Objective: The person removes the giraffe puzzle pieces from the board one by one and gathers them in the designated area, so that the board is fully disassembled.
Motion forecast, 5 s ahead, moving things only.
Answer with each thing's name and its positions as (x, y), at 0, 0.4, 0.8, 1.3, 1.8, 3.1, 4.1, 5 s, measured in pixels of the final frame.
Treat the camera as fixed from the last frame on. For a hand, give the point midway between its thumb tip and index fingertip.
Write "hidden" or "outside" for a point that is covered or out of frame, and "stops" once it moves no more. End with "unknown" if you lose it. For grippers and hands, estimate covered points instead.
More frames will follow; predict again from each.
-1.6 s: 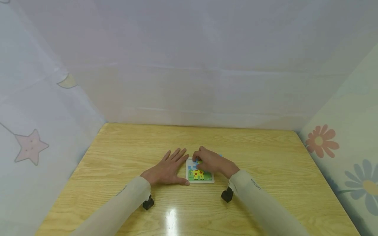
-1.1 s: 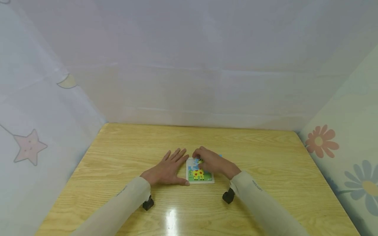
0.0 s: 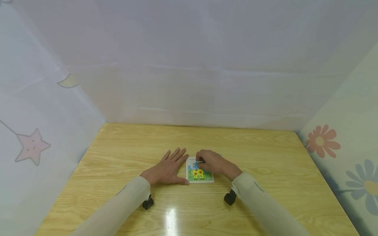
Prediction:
giraffe head puzzle piece: (199, 163) (198, 160) (206, 157) (218, 155) (227, 156) (226, 157) hidden (230, 157)
right hand: (193, 165) (192, 162) (199, 157) (211, 155) (223, 155) (222, 155) (215, 156) (199, 163)

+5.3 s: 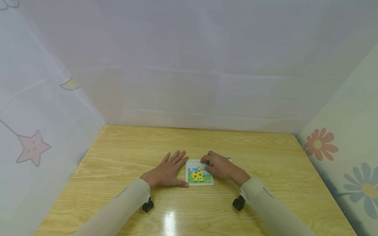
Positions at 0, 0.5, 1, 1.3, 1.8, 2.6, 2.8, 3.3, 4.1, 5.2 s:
blue puzzle piece with red sun: (206, 164) (205, 163) (205, 163) (208, 160) (216, 158) (236, 154) (238, 155) (238, 159) stops
right hand: (197, 166) (198, 164) (197, 165) (199, 160) (208, 158) (227, 154) (230, 155) (231, 158) (230, 159) (198, 164)

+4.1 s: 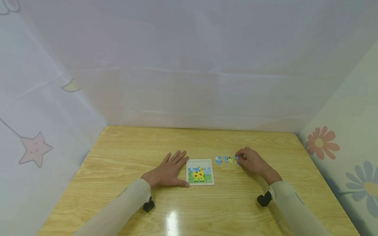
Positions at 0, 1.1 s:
right hand: (231, 159) (198, 163)

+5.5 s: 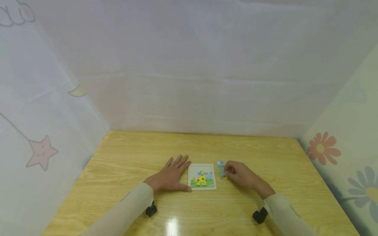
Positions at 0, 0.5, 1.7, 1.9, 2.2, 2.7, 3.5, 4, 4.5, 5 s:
yellow giraffe body puzzle piece: (203, 177) (203, 177) (203, 177) (203, 176) (203, 176) (203, 175) (203, 175) (202, 176) (209, 177) (218, 178)
right hand: (220, 174) (219, 172) (199, 174) (197, 175) (196, 175) (196, 175) (195, 174) (195, 171) (202, 171) (211, 172)

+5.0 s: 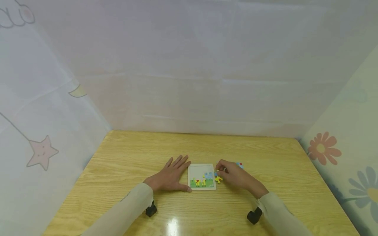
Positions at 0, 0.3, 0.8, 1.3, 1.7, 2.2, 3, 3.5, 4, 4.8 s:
yellow giraffe body puzzle piece: (218, 178) (225, 177) (234, 177) (234, 176) (234, 176) (233, 175) (233, 176) hidden hidden hidden
right hand: (211, 172) (219, 172) (227, 171) (228, 171) (228, 171) (227, 170) (225, 168) (211, 172) (207, 176) (205, 177)

